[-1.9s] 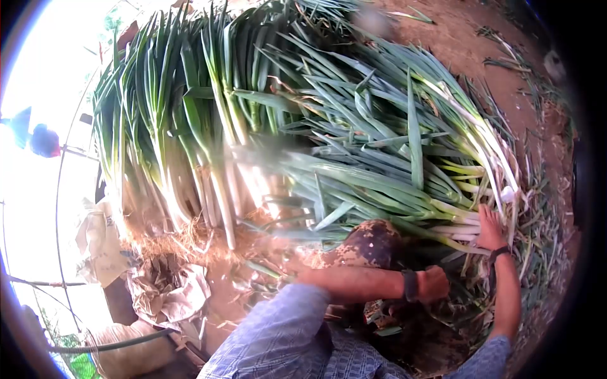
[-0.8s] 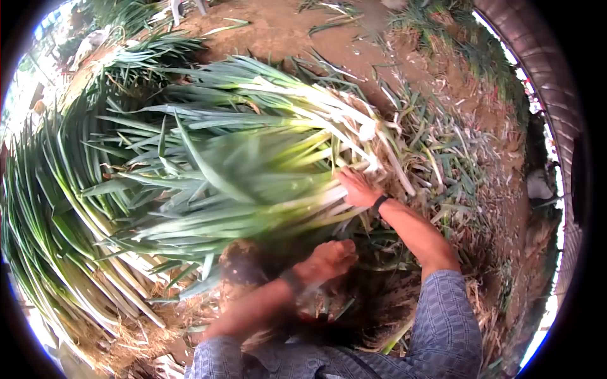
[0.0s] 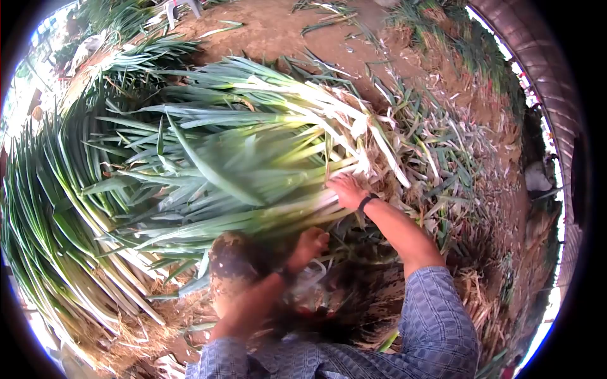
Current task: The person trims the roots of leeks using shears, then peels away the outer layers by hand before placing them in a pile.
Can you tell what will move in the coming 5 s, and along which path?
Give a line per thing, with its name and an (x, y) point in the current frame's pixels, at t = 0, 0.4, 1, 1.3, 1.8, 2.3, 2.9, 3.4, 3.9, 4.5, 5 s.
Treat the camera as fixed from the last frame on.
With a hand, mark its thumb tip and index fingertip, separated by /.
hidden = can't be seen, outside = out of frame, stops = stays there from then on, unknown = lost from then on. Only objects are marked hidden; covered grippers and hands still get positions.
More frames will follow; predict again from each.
bunch of leeks: (275, 212) (273, 212) (272, 228) (350, 206) (297, 191) (310, 205) (311, 203) (313, 202) (317, 208) (316, 203) (321, 197)
left hand: (324, 235)/(325, 236) (325, 233)/(328, 232) (285, 223)/(312, 207) (366, 178)/(392, 159) (292, 223)/(306, 218) (322, 237)/(325, 235) (326, 241)/(332, 241) (327, 245)/(332, 243) (327, 244)/(332, 243) (326, 210)/(328, 208) (333, 214)/(336, 216)
right hand: (338, 195)/(329, 187) (340, 205)/(337, 190) (378, 228)/(367, 214) (455, 221)/(461, 204) (312, 237)/(311, 235) (337, 233)/(337, 232) (331, 198)/(328, 204) (329, 197)/(329, 200) (345, 237)/(346, 242) (448, 332)/(437, 333) (317, 285)/(318, 277)

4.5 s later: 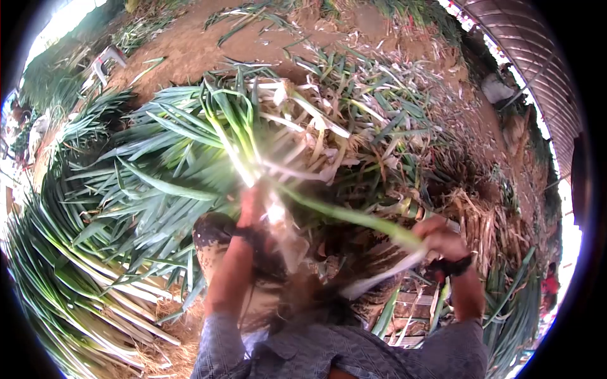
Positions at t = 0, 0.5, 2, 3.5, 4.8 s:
bunch of leeks: (254, 175) (263, 167) (276, 167) (277, 155) (272, 176)
left hand: (264, 177)/(267, 176) (267, 176)/(274, 178) (275, 167)/(283, 167) (280, 164)/(283, 168) (278, 226)/(276, 217)
right hand: (426, 239)/(416, 246) (282, 246)/(279, 239) (289, 217)/(283, 212) (336, 294)/(322, 284) (272, 191)/(266, 195)

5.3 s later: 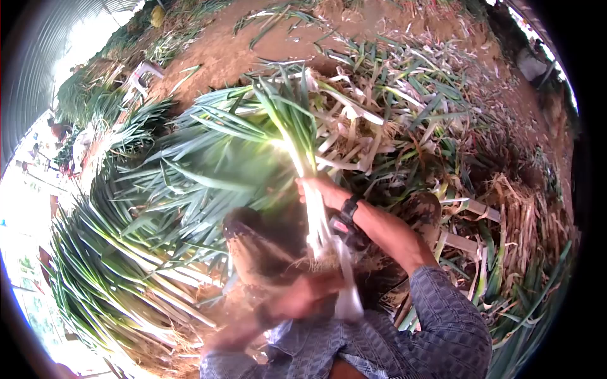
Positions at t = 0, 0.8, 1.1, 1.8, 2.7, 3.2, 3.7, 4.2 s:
bunch of leeks: (303, 169) (294, 182) (300, 172) (191, 238) (102, 303) (89, 276) hidden hidden
bunch of leeks: hidden hidden hidden hidden (228, 155) (274, 143) (231, 150) (211, 148)
left hand: (330, 297)/(347, 286) (304, 264)/(300, 257) (283, 323)/(292, 310) (252, 288)/(244, 262) (135, 320)/(128, 324) (142, 258)/(141, 252) (264, 141)/(274, 145) (224, 139)/(233, 151)
right hand: (296, 179)/(297, 182) (287, 197)/(288, 199) (296, 179)/(296, 184) (239, 213)/(238, 199) (233, 217)/(226, 197) (311, 153)/(312, 146) (271, 164)/(261, 155) (455, 150)/(454, 138)

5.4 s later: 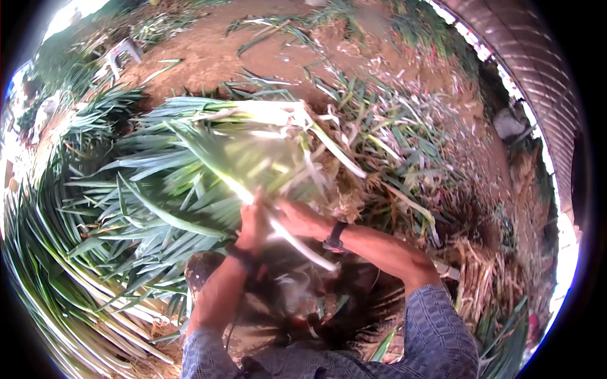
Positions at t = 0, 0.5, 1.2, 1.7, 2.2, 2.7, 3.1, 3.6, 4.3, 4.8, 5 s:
bunch of leeks: (243, 194) (200, 206) (195, 215) (203, 212) (204, 216) (237, 215) (247, 229) (252, 235) (238, 235) (239, 225) (234, 220)
single leek: hidden hidden hidden hidden (470, 193) (350, 185) (291, 205) (338, 166) (237, 226) (237, 221) (231, 214)
left hand: (258, 192)/(264, 194) (205, 188)/(212, 195) (190, 193)/(194, 200) (199, 190)/(203, 196) (206, 195)/(209, 202) (253, 221)/(260, 214) (258, 236)/(263, 232) (264, 237)/(264, 238) (237, 235)/(256, 231) (246, 221)/(250, 223) (244, 220)/(245, 225)
right hand: (278, 213)/(270, 201) (371, 215)/(369, 209) (302, 241)/(297, 229) (320, 267)/(309, 251) (466, 213)/(466, 215) (342, 208)/(331, 210) (296, 239)/(291, 238) (326, 218)/(328, 215) (274, 279)/(277, 256) (311, 320)/(304, 306) (379, 336)/(376, 334)

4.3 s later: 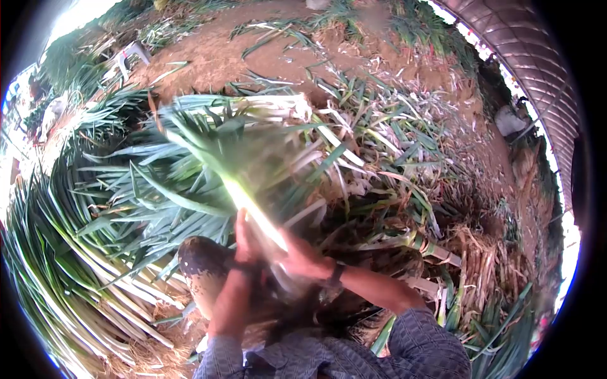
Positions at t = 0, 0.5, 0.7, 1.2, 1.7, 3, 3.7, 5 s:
bunch of leeks: (242, 204) (245, 201) (241, 198) (269, 218) (258, 213) (266, 210) (305, 228) (302, 235)
single leek: (242, 199) (241, 199) (237, 194) (264, 213) hidden hidden hidden hidden
left hand: (241, 206)/(258, 204) (250, 198)/(254, 203) (248, 199)/(250, 205) (265, 227)/(280, 226) (267, 229)/(276, 231) (265, 194)/(270, 195) (299, 234)/(295, 228) (303, 243)/(301, 226)
right hand: (275, 251)/(278, 228) (309, 286)/(302, 274) (377, 301)/(374, 301) (276, 209)/(282, 181) (292, 177)/(293, 169) (315, 236)/(312, 226) (322, 197)/(322, 167) (406, 207)/(413, 189)

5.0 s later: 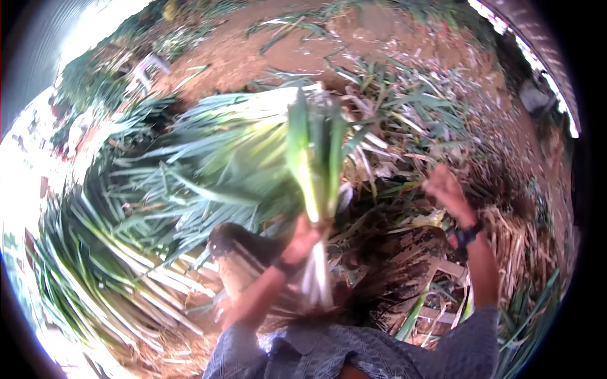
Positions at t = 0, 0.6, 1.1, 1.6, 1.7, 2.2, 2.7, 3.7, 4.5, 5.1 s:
bunch of leeks: (316, 213) (200, 265) (76, 316) (77, 294) (77, 294) hidden hidden hidden hidden hidden
bunch of leeks: hidden hidden hidden hidden (272, 179) (283, 169) (343, 176) (271, 175) (243, 165) (214, 164)
left hand: (323, 224)/(323, 209) (270, 280)/(251, 250) (106, 330)/(95, 329) (109, 292)/(102, 289) (134, 262)/(130, 254) (313, 181)/(321, 176) (338, 213)/(343, 211) (280, 165)/(281, 170) (248, 153)/(248, 158) (233, 164)/(227, 157)
right hand: (427, 185)/(434, 167) (235, 286)/(208, 202) (259, 233)/(256, 202) (313, 188)/(313, 181) (326, 175)/(324, 164) (302, 162)/(292, 158) (364, 178)/(364, 169) (319, 240)/(322, 240) (427, 212)/(426, 219) (325, 199)/(323, 196)

